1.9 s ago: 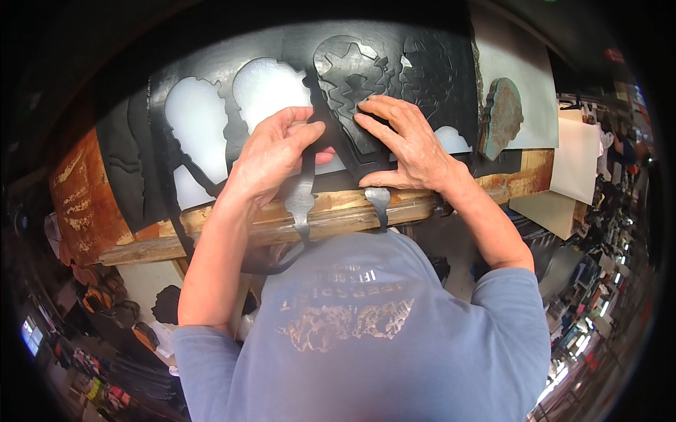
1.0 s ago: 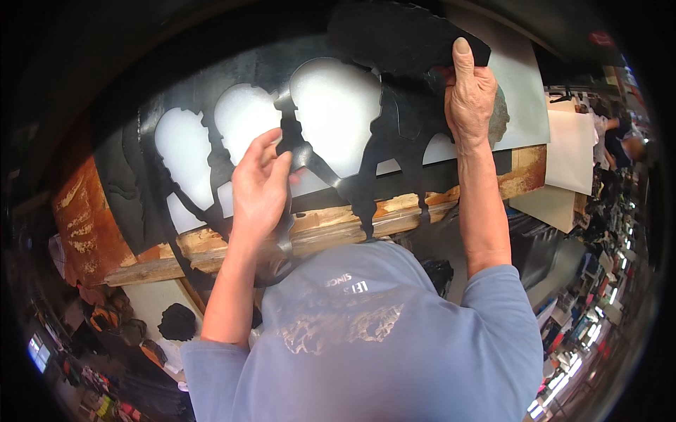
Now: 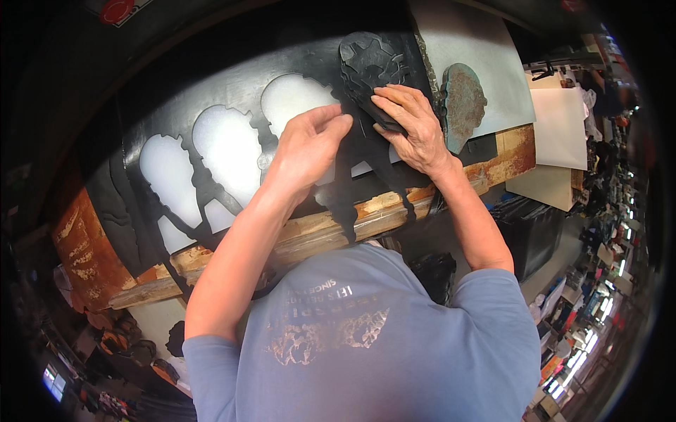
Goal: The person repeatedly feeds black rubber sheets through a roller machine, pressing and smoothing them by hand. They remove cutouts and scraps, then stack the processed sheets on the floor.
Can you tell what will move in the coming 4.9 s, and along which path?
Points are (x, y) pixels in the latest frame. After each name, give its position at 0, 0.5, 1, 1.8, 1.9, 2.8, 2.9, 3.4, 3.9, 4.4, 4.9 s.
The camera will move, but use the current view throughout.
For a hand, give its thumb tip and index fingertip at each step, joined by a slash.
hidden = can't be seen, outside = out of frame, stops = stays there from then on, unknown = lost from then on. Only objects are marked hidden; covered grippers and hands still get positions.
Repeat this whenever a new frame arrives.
large black rubber sheet: (259, 90) (259, 87) (236, 88) (236, 88) (236, 88) (236, 88) (236, 88) (236, 88) (272, 74) (281, 104) (230, 107)
sole-shaped metal cutting die: (463, 103) (463, 103) (463, 103) (463, 103) (463, 103) (463, 103) (463, 103) (463, 103) (465, 90) (476, 104) (248, 136)
stack of black rubber sole cutouts: (375, 74) (386, 68) (471, 39) (262, 193) (203, 238) (184, 340) stops
left hand: (351, 116)/(335, 111) (347, 117)/(355, 113) (334, 99)/(320, 89) (229, 227)/(229, 202) (194, 257)/(191, 236) (181, 338)/(176, 332) (177, 340)/(168, 335) (163, 215)/(144, 198) (211, 117)/(188, 98) (262, 177)/(237, 154) (191, 197)/(166, 177)
right hand: (381, 127)/(376, 97) (392, 88)/(396, 76) (491, 61)/(483, 65) (256, 149)/(244, 131) (256, 120)/(247, 109) (280, 95)/(277, 85) (277, 97)/(273, 88) (406, 77)/(430, 50) (445, 97)/(470, 73) (472, 115)/(478, 64) (277, 157)/(261, 95)

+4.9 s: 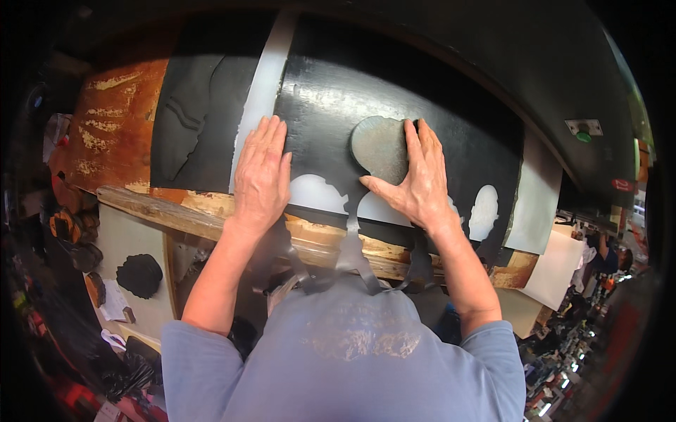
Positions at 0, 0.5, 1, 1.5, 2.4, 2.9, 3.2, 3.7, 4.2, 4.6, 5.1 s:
large black rubber sheet: (370, 111) (409, 125) (409, 125) (409, 125) (399, 187) (398, 191) (387, 153) (443, 150) (443, 150) (443, 150) (412, 179)
sole-shaped metal cutting die: (382, 148) (337, 117) (323, 112) (318, 110) hidden hidden hidden (314, 109) (392, 130) (378, 131) (374, 139)
sliding wooden press tray: (322, 243) (322, 243) (322, 243) (316, 239) (362, 210) (358, 215) (356, 229) (316, 241) (316, 241) (322, 243) (362, 241)
left hand: (284, 155)/(282, 120) (275, 161)/(274, 119) (277, 155)/(277, 116) (269, 163)/(269, 130) (343, 192)/(324, 188) (332, 193)/(318, 204) (338, 218)/(329, 220) (273, 144)/(280, 105) (278, 145)/(291, 112) (305, 201)/(315, 187) (335, 216)/(338, 214)
right hand: (378, 177)/(404, 124) (382, 149)/(328, 137) (320, 169)/(331, 109) (329, 164)/(348, 106) (459, 220)/(462, 225) (442, 223)/(448, 223) (465, 220)/(463, 221) (295, 159)/(309, 103) (373, 174)/(382, 136) (361, 171)/(376, 125) (565, 179)/(554, 181)

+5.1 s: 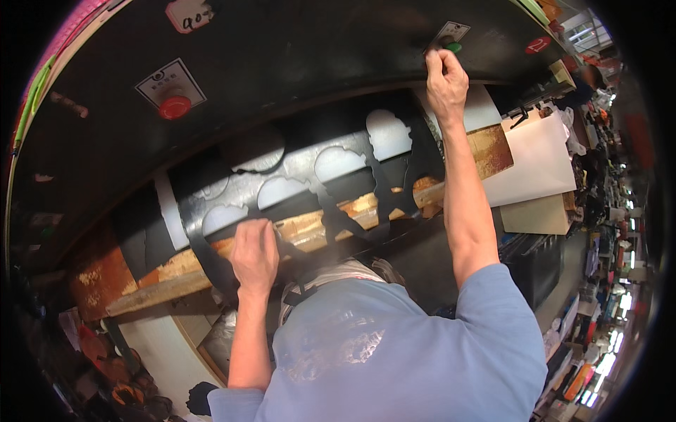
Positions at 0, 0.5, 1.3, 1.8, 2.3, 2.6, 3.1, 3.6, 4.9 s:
large black rubber sheet: (301, 156) (312, 177) (315, 137) (315, 137) (302, 161) (305, 160) (307, 181) (300, 172) (304, 144)
sole-shaped metal cutting die: (254, 150) (250, 148) (244, 146) (309, 117) (312, 120) (312, 120) hidden hidden (347, 110)
sliding wooden press tray: (301, 232) (308, 224) (296, 232) (296, 232) (305, 234) (308, 232) (331, 217) (341, 215) (344, 225)
left hand: (268, 226)/(265, 222) (312, 226)/(308, 223) (234, 179)/(222, 150) (243, 186)/(233, 155) (280, 237)/(280, 227) (275, 228)/(275, 220) (316, 198)/(304, 201) (314, 216)/(308, 227) (279, 160)/(281, 130)
right hand: (428, 48)/(426, 60) (375, 147)/(379, 157) (253, 179)/(248, 133) (318, 154)/(313, 110) (357, 100)/(359, 87) (432, 37)/(433, 44) (373, 162)/(379, 165) (372, 176)/(380, 178) (359, 140)/(349, 102)

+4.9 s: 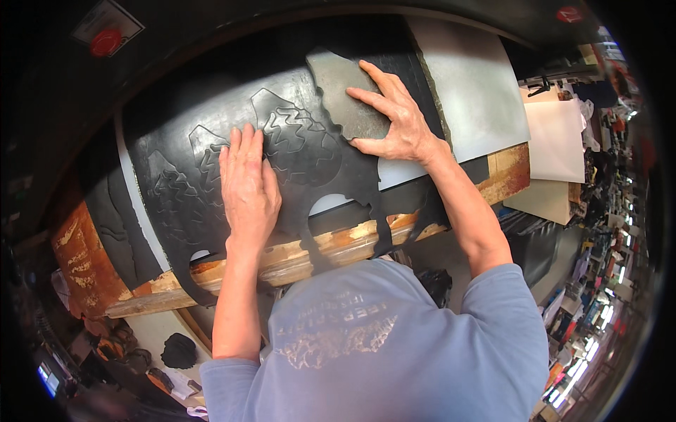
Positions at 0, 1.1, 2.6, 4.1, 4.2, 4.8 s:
large black rubber sheet: (290, 142) (293, 179) (299, 107) (301, 161) (301, 161) (347, 171)
sole-shaped metal cutting die: (346, 97) hidden (362, 116) (406, 112) (406, 112) (409, 105)
sliding wooden press tray: (333, 248) (341, 239) (335, 249) (344, 236) (344, 234) (360, 212)
left hand: (259, 165)/(259, 131) (301, 227)/(296, 223) (319, 164)/(312, 130) (328, 225)/(327, 230) (327, 223)/(325, 228) (347, 203)/(342, 202)
right hand: (359, 139)/(349, 90) (419, 151)/(420, 150) (363, 154)/(375, 93) (464, 90)/(467, 82) (488, 81)/(487, 80) (437, 153)/(446, 167)

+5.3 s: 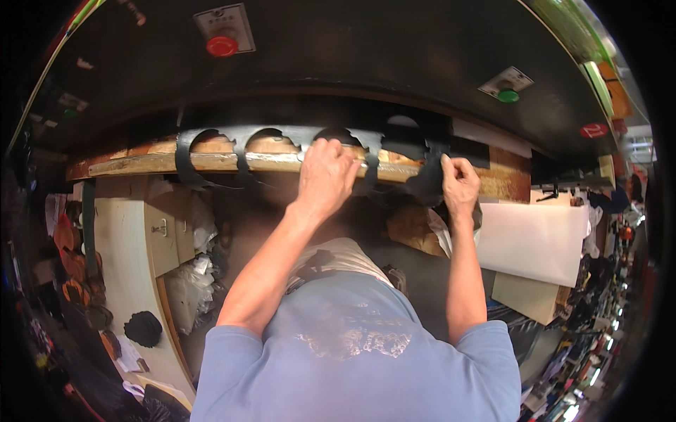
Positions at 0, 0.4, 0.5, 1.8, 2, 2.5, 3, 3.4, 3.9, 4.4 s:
large black rubber sheet: (312, 127) (301, 112) (298, 105) (300, 99) (306, 85) (306, 85) (306, 85) (323, 94) (315, 102) (315, 102)
sole-shaped metal cutting die: (422, 100) (424, 99) (420, 97) (456, 128) stops
stack of black rubber sole cutouts: (216, 119) (216, 119) (216, 119) (224, 109) (235, 140) (272, 126) (270, 117) (261, 112) (311, 124) (323, 124)
sliding wooden press tray: (301, 164) (277, 182) (263, 189) stops
left hand: (354, 165)/(353, 158) (347, 187)/(348, 180) (337, 173)/(341, 161) (213, 86)/(219, 85) (188, 90)/(188, 90) (233, 103)/(237, 112) (228, 95)/(234, 102) (240, 88)/(239, 85) (228, 100)/(231, 103) (276, 96)/(281, 100)
right hand: (444, 158)/(447, 169) (421, 111)/(442, 94) (411, 114)/(434, 88) (220, 107)/(230, 90) (218, 129)/(215, 116) (266, 108)/(278, 98) (260, 107)/(270, 91) (258, 104)/(268, 81) (316, 95)/(315, 95) (315, 104)/(326, 90)

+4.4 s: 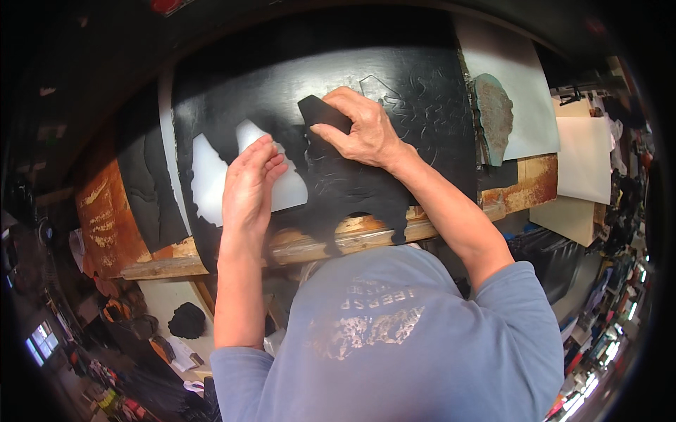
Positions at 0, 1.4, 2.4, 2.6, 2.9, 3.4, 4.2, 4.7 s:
large black rubber sheet: (306, 95) (306, 95) (325, 93) (330, 97) (349, 89) (349, 89) (345, 95) (336, 96)
stack of black rubber sole cutouts: (333, 142) (421, 133) (419, 135) (420, 150) (494, 146) (427, 139) (446, 107) (465, 91)
left hand: (265, 142)/(273, 138) (291, 145)/(298, 135) (336, 116)/(355, 109) (338, 123)/(354, 117) (368, 151)/(339, 105) (423, 111)/(422, 107) (416, 108)/(424, 111) (408, 125)/(403, 110)
right hand: (317, 129)/(322, 105) (401, 129)/(390, 74) (400, 135)/(413, 78) (413, 154)/(422, 102) (502, 130)/(517, 100) (467, 137)/(444, 110) (436, 125)/(456, 98) (470, 109)/(473, 102)

